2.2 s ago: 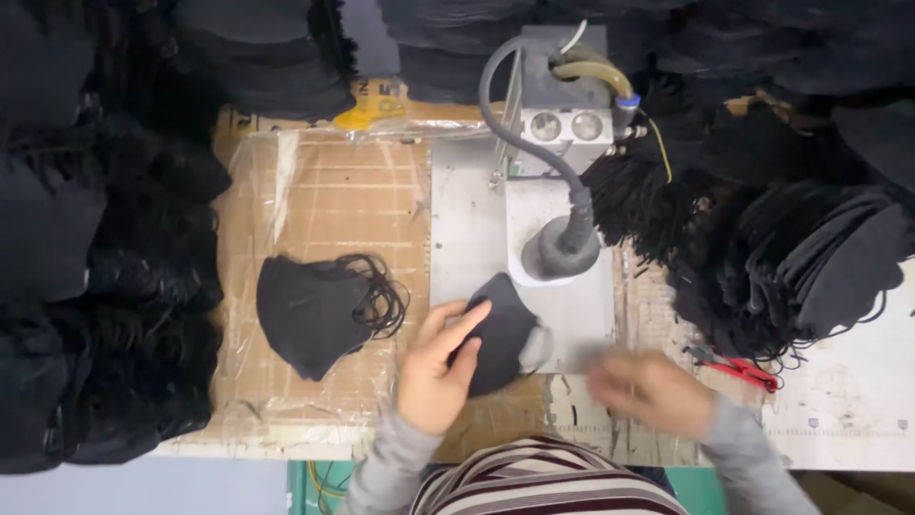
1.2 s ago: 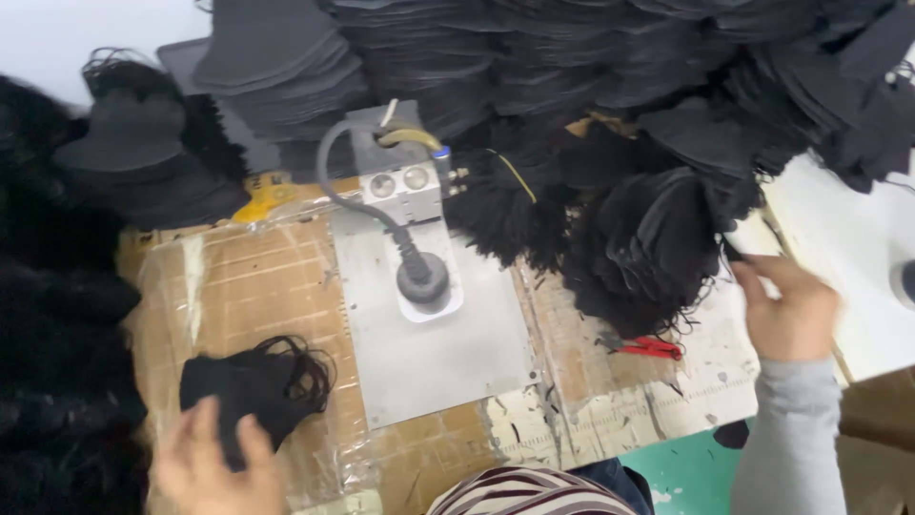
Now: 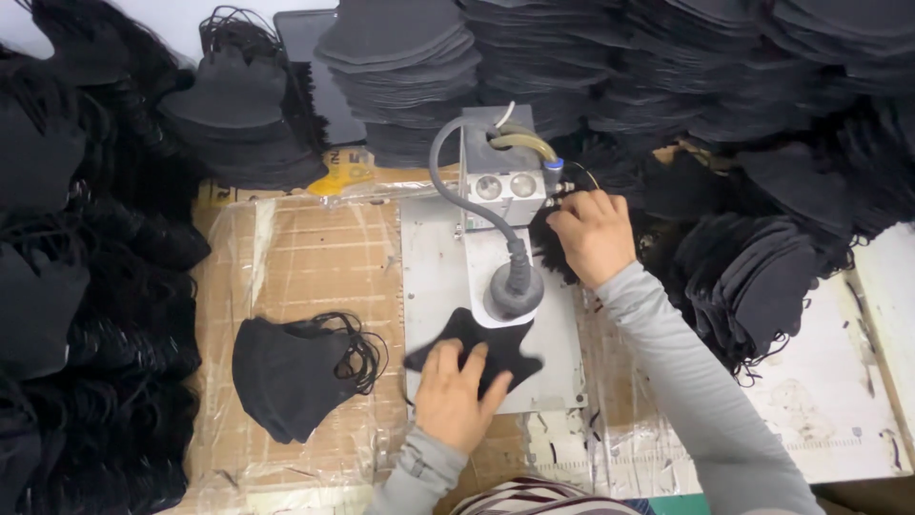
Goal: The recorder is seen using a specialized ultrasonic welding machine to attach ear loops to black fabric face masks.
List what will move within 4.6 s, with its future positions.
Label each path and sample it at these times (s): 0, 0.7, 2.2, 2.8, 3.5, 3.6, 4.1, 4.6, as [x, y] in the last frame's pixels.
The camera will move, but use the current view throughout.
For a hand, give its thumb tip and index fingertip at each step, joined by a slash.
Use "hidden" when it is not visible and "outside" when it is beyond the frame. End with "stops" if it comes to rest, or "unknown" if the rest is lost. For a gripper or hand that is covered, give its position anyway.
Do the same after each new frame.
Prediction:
black fabric face mask: [475, 353] [451, 328] [437, 302] [438, 301] [356, 388] [323, 391] [297, 363] [297, 363]
black fabric face mask: [779, 290] [779, 290] [779, 290] [779, 290] [779, 290] [779, 290] [793, 339] [489, 346]
left hand: [506, 381]/[489, 342] [499, 359]/[479, 310] [485, 325]/[459, 280] [483, 332]/[450, 281] [338, 419]/[330, 377] [302, 402]/[285, 371] [375, 383]/[365, 363] [485, 397]/[490, 376]
right hand: [556, 227]/[551, 220] [523, 313]/[526, 299] [519, 317]/[518, 301] [601, 330]/[603, 312] [730, 317]/[769, 276] [730, 320]/[766, 281] [797, 357]/[804, 344] [553, 318]/[552, 313]

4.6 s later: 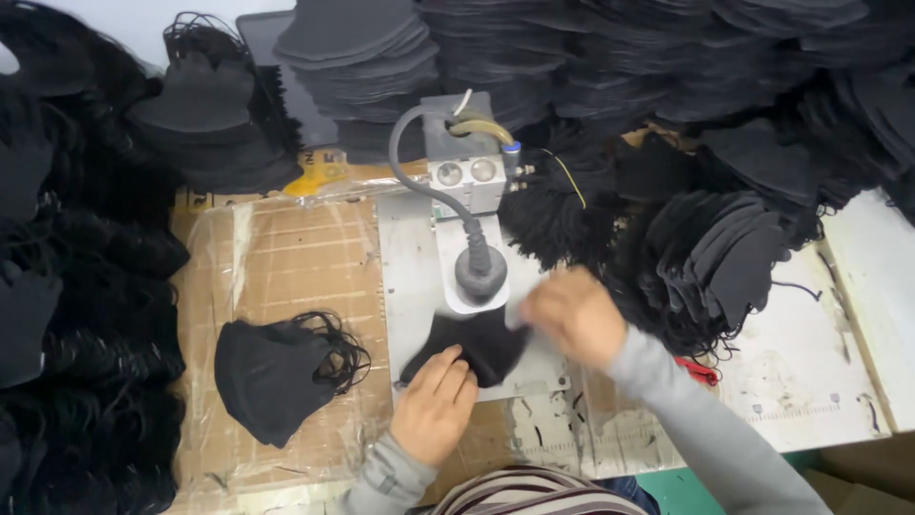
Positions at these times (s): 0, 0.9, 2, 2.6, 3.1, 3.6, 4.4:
black fabric face mask: [469, 348] [437, 335] [419, 308] [415, 304] [413, 350] [258, 377] [278, 374]
black fabric face mask: [745, 269] [745, 269] [745, 269] [745, 269] [745, 269] [746, 250] [538, 361]
left hand: [469, 399]/[472, 377] [479, 363]/[463, 314] [466, 333]/[443, 288] [462, 329]/[440, 282] [393, 366]/[378, 323] [260, 402]/[194, 382] [485, 395]/[493, 370]
right hand: [532, 317]/[530, 312] [493, 310]/[493, 293] [498, 320]/[495, 302] [494, 309]/[488, 296] [740, 324]/[785, 295] [760, 302]/[764, 295] [574, 377]/[577, 362]

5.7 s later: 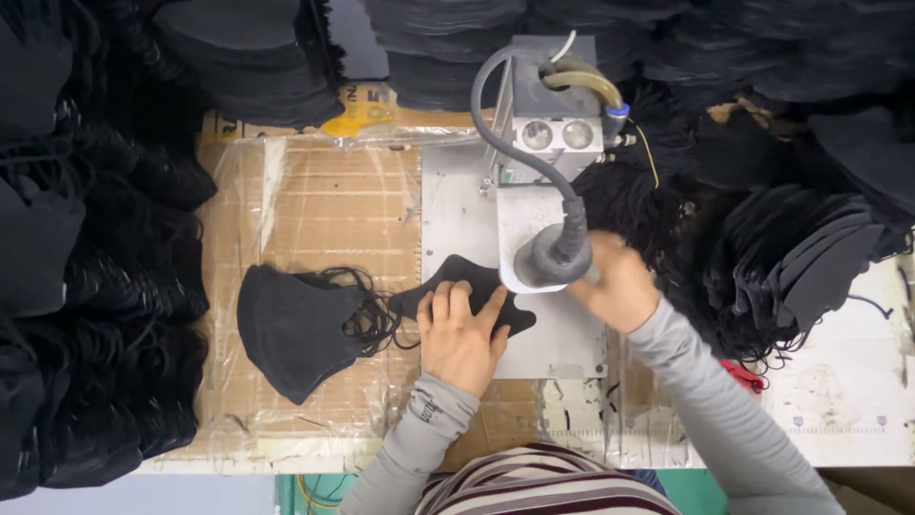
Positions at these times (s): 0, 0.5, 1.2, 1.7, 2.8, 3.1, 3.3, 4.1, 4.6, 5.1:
black fabric face mask: [462, 298] [460, 295] [451, 265] [450, 262] [447, 265] [419, 327] [326, 340] [299, 336] stops
black fabric face mask: [832, 267] [832, 267] [832, 267] [832, 267] [832, 267] [832, 267] [832, 267] [580, 346] [552, 339] [481, 310]
black elastic ear loop: hidden hidden [514, 315] hidden hidden [501, 345] [432, 331] hidden hidden hidden
black elastic ear loop: hidden hidden [551, 361] [551, 361] [551, 361] [551, 361] [551, 361] [551, 361] [551, 361] [583, 343]
left hand: [506, 329]/[502, 286] [504, 328]/[499, 285] [499, 297]/[487, 254] [501, 294]/[489, 250] [472, 296]/[467, 246] [384, 339]/[383, 295] [311, 347]/[291, 313] [572, 413]/[557, 379] [511, 373]/[513, 359] [510, 326]/[495, 299]
right hand: [568, 268]/[563, 248] [534, 276]/[539, 261] [553, 318]/[540, 307] [538, 301]/[535, 284] [608, 302]/[604, 281] [772, 328]/[816, 302] [770, 313]/[808, 296] [586, 409]/[592, 390] [574, 377]/[596, 360] [577, 285]/[583, 282]

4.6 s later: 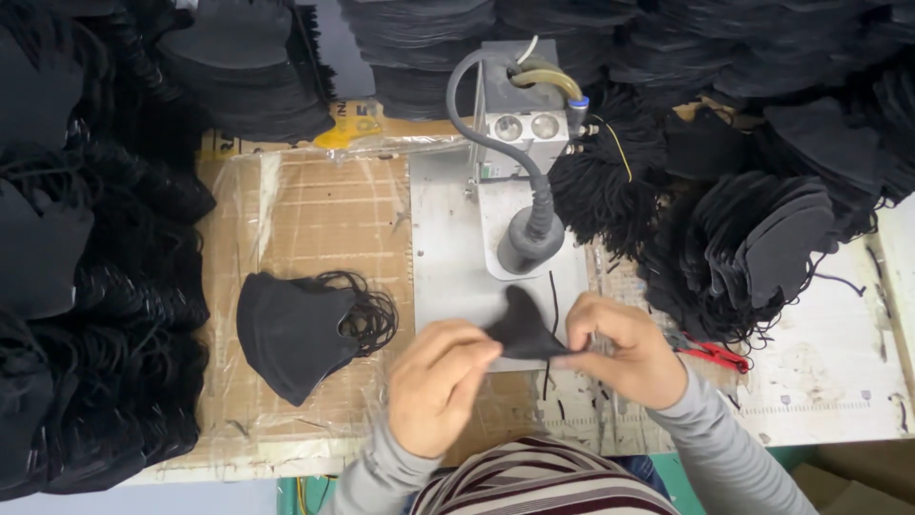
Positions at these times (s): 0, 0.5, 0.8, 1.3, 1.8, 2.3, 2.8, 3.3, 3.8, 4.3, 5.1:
black fabric face mask: [526, 329] [464, 311] [455, 308] [448, 305] [442, 283] [440, 270] [438, 269] [438, 324] [319, 332] [313, 340] [313, 340]
black fabric face mask: [785, 249] [785, 249] [785, 249] [785, 249] [785, 249] [785, 249] [785, 249] [785, 249] [785, 249] [785, 249] [585, 375]
black elastic ear loop: [555, 318] [566, 341] [560, 337] [563, 347] [555, 316] [540, 321] [522, 326] [502, 333] hidden hidden hidden
left hand: [491, 364]/[493, 351] [495, 328]/[479, 302] [495, 330]/[488, 287] [501, 333]/[482, 280] [498, 310]/[471, 261] [494, 297]/[466, 247] [492, 297]/[464, 246] [425, 341]/[409, 286] [311, 357]/[264, 334] [397, 352]/[382, 324] [535, 388]/[535, 367]
right hand: [552, 367]/[572, 350] [557, 286]/[563, 283] [538, 295]/[539, 282] [520, 284]/[520, 269] [556, 312]/[544, 302] [528, 288]/[531, 269] [535, 288]/[534, 272] [763, 290]/[814, 265] [832, 328]/[834, 332] [761, 313]/[829, 273] [606, 395]/[621, 379]

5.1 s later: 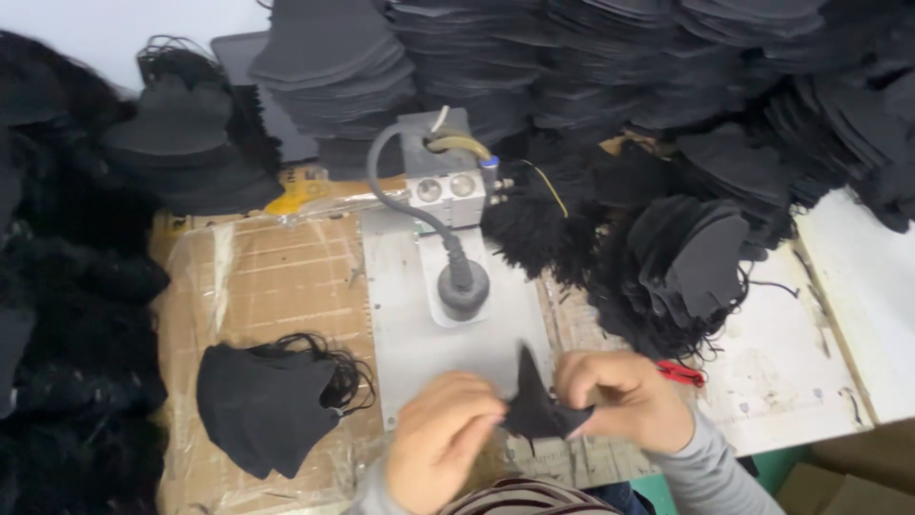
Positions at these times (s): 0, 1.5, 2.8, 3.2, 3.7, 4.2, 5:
black fabric face mask: [538, 405] [422, 350] [408, 337] [401, 321] [398, 315] [402, 355] [254, 385]
black elastic ear loop: hidden [545, 376] hidden hidden hidden [478, 368] hidden
left hand: [493, 423]/[491, 403] [470, 374]/[456, 329] [463, 356]/[445, 313] [460, 337]/[439, 296] [456, 332]/[435, 290] [397, 379]/[402, 337] [290, 435]/[238, 395]
right hand: [561, 423]/[572, 405] [500, 324]/[497, 310] [517, 346]/[507, 334] [497, 328]/[497, 312] [494, 326]/[489, 306] [519, 327]/[520, 313] [746, 311]/[750, 307]

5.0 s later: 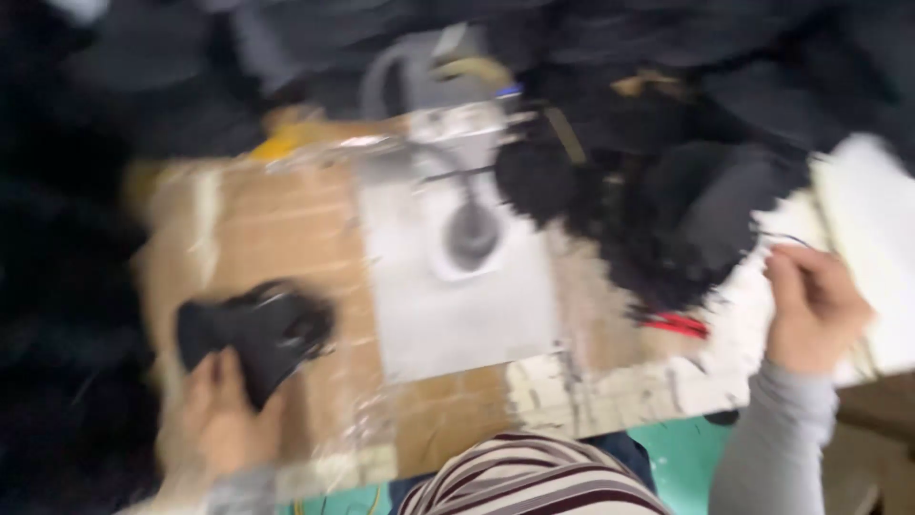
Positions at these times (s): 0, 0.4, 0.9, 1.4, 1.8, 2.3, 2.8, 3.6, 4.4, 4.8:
black fabric face mask: [732, 203] [737, 214] [578, 335] [459, 334] [425, 301] [421, 303] [417, 299] [407, 269] [382, 308] [228, 369]
black fabric face mask: hidden hidden [729, 220] [729, 220] [729, 220] [729, 220] [729, 220] [729, 220] [729, 220] [721, 194]
right hand: [760, 266]/[764, 262] [689, 261]/[724, 226] [583, 376]/[598, 365] [524, 217]/[509, 203] [515, 269]/[509, 254] [487, 277]/[490, 259] [508, 289]/[503, 273] [501, 277]/[498, 258] [725, 258]/[761, 234] [712, 251]/[725, 241]

